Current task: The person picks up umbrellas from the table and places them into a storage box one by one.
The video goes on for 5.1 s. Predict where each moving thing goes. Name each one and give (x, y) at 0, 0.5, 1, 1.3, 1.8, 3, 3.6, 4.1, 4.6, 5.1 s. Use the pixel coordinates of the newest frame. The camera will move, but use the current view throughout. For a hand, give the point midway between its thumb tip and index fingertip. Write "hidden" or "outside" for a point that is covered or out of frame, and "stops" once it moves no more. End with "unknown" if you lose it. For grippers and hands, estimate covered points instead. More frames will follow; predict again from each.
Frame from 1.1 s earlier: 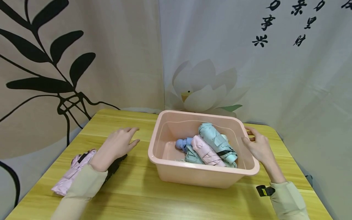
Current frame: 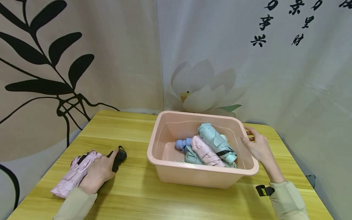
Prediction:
black folded umbrella: (105, 169) (105, 170) (108, 169) (110, 165) (112, 153) (122, 127) (140, 119) (158, 115) (180, 115) (200, 121)
left hand: (113, 161) (113, 160) (117, 161) (121, 158) (124, 148) (131, 125) (150, 119) (168, 116) (190, 123) (205, 127)

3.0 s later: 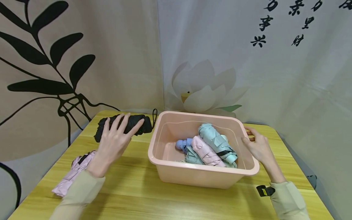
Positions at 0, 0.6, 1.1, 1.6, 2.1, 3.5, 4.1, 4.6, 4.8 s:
black folded umbrella: (123, 126) (142, 118) (160, 115) (182, 114) (201, 121) (219, 138) (223, 136) stops
left hand: (132, 125) (151, 119) (169, 116) (191, 123) (205, 127) (222, 146) (221, 140) (184, 129) (162, 129)

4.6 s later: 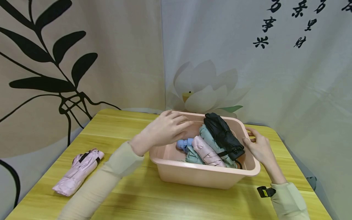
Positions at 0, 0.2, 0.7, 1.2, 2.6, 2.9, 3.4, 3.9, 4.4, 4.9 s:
lilac-pink folded umbrella with black strap: (78, 172) (78, 172) (78, 172) (81, 170) (80, 170) (81, 167) (89, 156) (101, 144) (113, 137) (124, 132)
left hand: (186, 128) (164, 128) (120, 138) (96, 151) (92, 159) (93, 159) (99, 152) (111, 145) (123, 140) (132, 131)

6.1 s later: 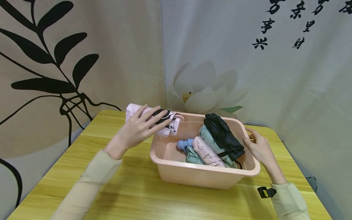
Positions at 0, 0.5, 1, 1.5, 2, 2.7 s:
lilac-pink folded umbrella with black strap: (153, 120) (173, 120) (194, 126) (208, 134) (212, 139) hidden
left hand: (159, 121) (180, 125) (198, 131) (213, 140) (216, 145) unknown

